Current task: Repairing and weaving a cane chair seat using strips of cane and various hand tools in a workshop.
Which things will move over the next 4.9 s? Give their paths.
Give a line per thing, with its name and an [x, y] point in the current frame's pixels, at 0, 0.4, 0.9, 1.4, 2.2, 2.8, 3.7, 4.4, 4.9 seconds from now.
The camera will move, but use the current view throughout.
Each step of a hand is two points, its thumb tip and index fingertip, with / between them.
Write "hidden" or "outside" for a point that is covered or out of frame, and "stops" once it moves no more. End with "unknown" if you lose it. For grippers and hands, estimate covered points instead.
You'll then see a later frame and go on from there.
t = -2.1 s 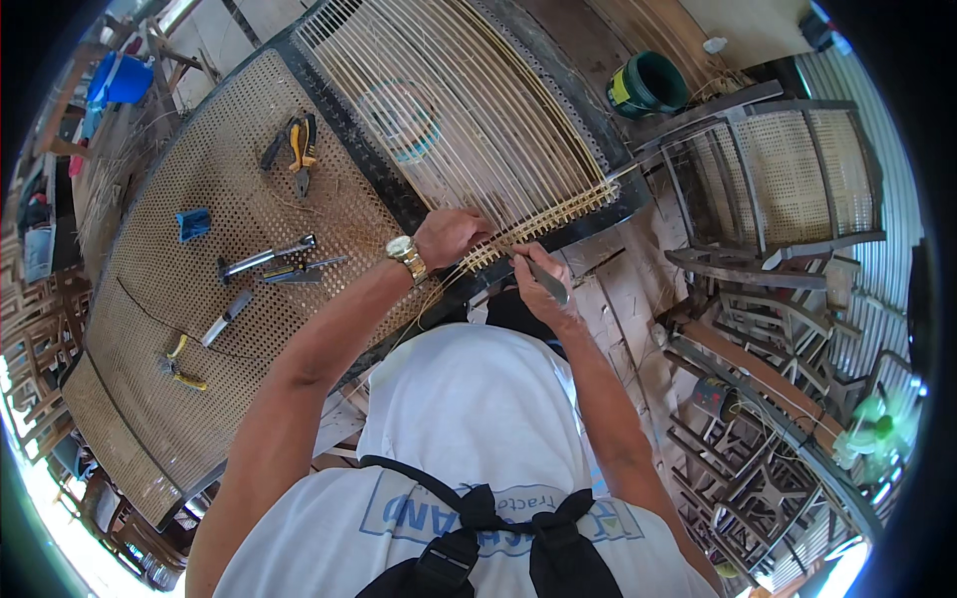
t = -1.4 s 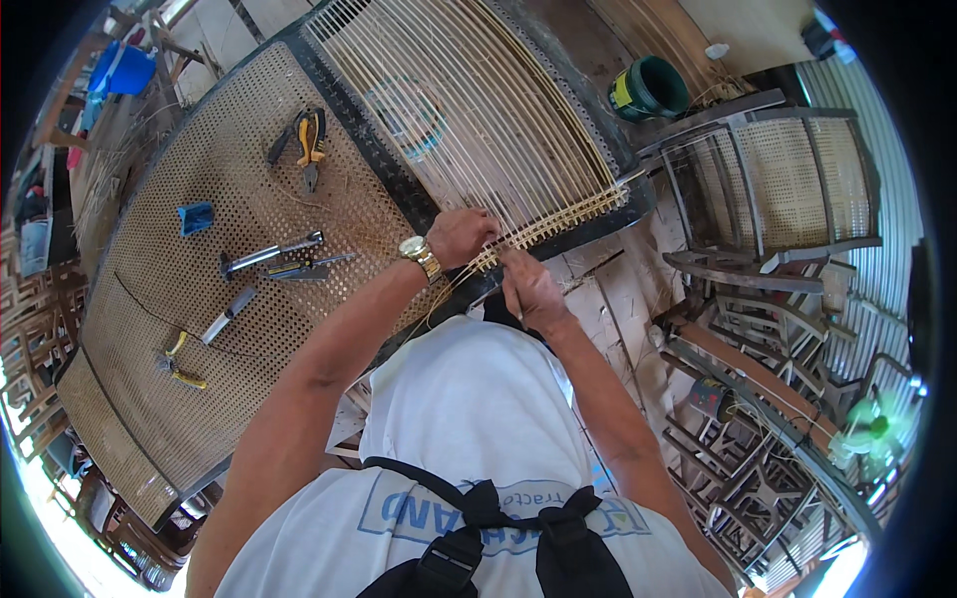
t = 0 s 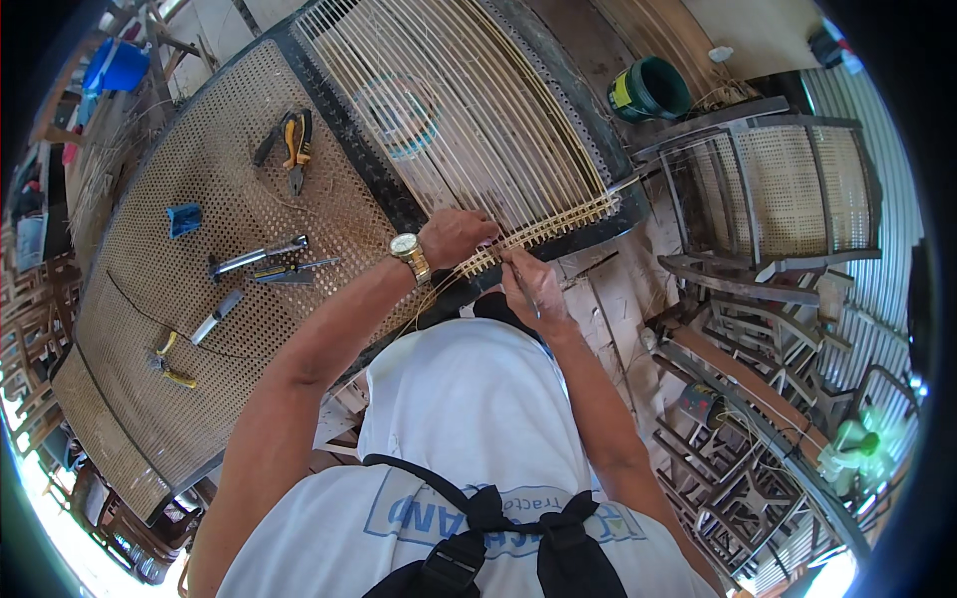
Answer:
flat metal knife blade: [522, 284] [552, 277] [535, 280] [513, 281] [550, 262] [512, 291] [524, 268] [574, 263] [578, 261]
left hand: [486, 240]/[486, 238] [489, 240]/[488, 235] [488, 237]/[490, 234] [488, 236]/[487, 235] [499, 232]/[502, 226] [493, 230]/[495, 229] [502, 226]/[503, 226] [504, 209]/[506, 204] [515, 225]/[517, 221]
right hand: [506, 268]/[503, 258] [527, 259]/[522, 249] [516, 261]/[516, 252] [508, 274]/[505, 258] [530, 247]/[527, 243] [506, 285]/[507, 262] [513, 269]/[519, 252] [551, 248]/[547, 239] [553, 247]/[551, 240]

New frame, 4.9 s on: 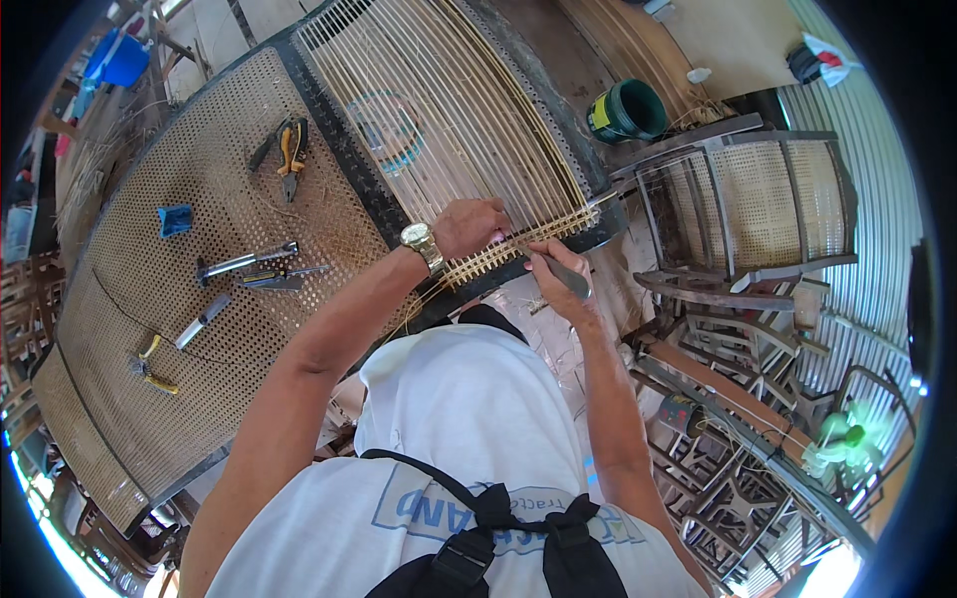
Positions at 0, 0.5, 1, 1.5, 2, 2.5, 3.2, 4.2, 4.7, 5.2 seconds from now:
flat metal knife blade: [559, 271] [525, 283] [553, 277] [522, 289] [553, 283] [526, 288] [571, 272] [575, 277] [566, 271] [544, 281]
left hand: [498, 237]/[500, 233] [500, 234]/[502, 233] [506, 235]/[505, 234] [500, 235]/[495, 236] [501, 229]/[499, 228] [511, 230]/[501, 230] [516, 227]/[517, 225] [525, 226]/[519, 223] stops
right hand: [536, 257]/[533, 250] [520, 269]/[516, 258] [533, 261]/[530, 251] [518, 271]/[512, 258] [534, 261]/[531, 251] [524, 270]/[519, 253] [546, 255]/[542, 247] [554, 257]/[548, 249] [548, 251]/[543, 241] [538, 259]/[533, 249]

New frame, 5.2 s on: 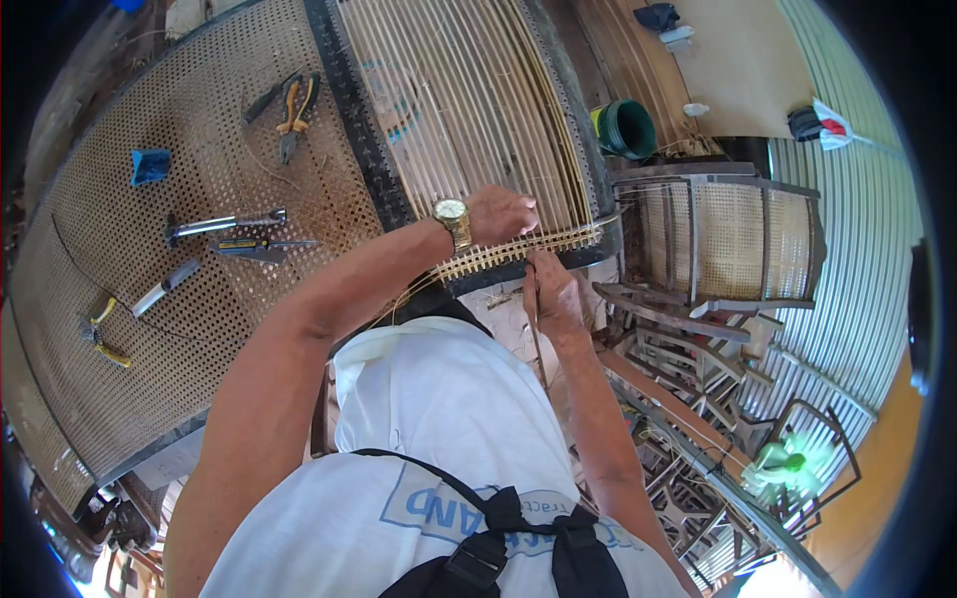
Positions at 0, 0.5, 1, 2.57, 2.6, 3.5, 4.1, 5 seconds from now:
flat metal knife blade: [535, 289] [579, 282] [542, 287] [600, 273] [600, 273] [604, 283] [580, 274] [598, 271]
left hand: [522, 227]/[513, 224] [528, 227]/[521, 228] [524, 226]/[521, 227] [550, 223]/[545, 222] [551, 223]/[545, 222] [553, 219]/[550, 220] [555, 221]/[553, 222] [562, 219]/[559, 217]
right hand: [533, 266]/[530, 256] [560, 263]/[556, 254] [540, 262]/[538, 253] [581, 253]/[576, 245] [581, 253]/[576, 246] [589, 257]/[586, 249] [575, 256]/[571, 246] [583, 251]/[581, 241]

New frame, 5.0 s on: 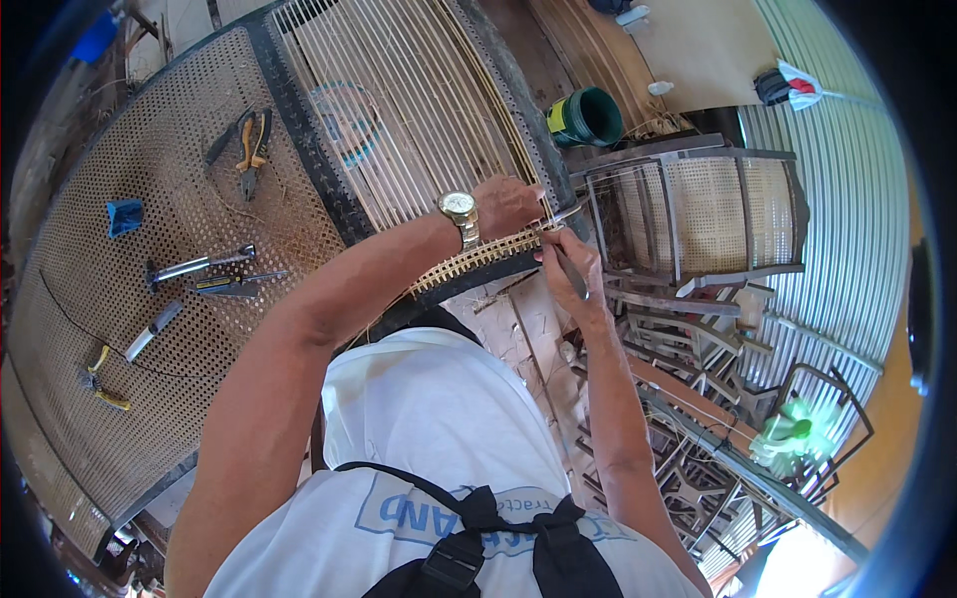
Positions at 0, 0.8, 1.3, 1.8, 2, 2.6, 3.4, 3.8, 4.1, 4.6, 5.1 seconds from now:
flat metal knife blade: [567, 266] [591, 273] [564, 278] [571, 271] [617, 251] [532, 300] [519, 220] [496, 179] [497, 155] [492, 170] [527, 169]
left hand: [526, 218]/[523, 216] [511, 230]/[516, 225] [503, 231]/[520, 223] [501, 235]/[518, 226] [493, 244]/[499, 212] [502, 321]/[502, 319] [393, 321]/[380, 301] [400, 324]/[381, 304] [399, 319]/[378, 300] stops
right hand: [549, 248]/[545, 238] [570, 255]/[567, 246] [546, 258]/[545, 246] [553, 250]/[554, 243] [590, 239]/[590, 238] [547, 298]/[543, 286] [528, 190]/[526, 186] [523, 175]/[518, 175] [521, 183]/[518, 179] [513, 196]/[508, 192] [549, 188]/[548, 182]

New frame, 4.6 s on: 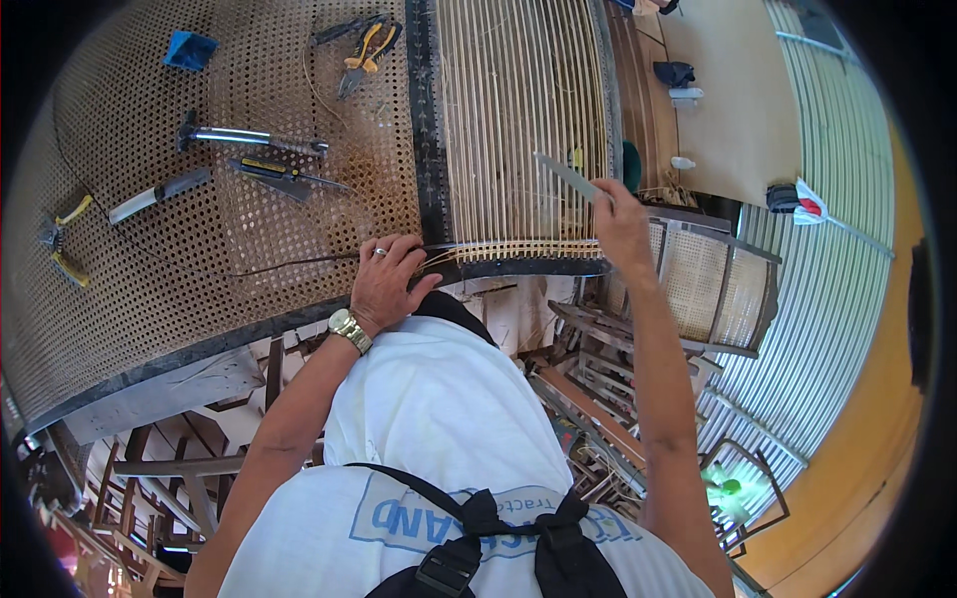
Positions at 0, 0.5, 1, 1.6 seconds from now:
flat metal knife blade: [574, 179] [600, 191] [633, 234] [443, 196]
left hand: [434, 280]/[422, 257] [432, 278]/[421, 258] [433, 278]/[421, 257] [419, 296]/[416, 276]
right hand: [585, 209]/[578, 203] [614, 213]/[611, 209] [652, 227]/[647, 220] [485, 196]/[483, 199]

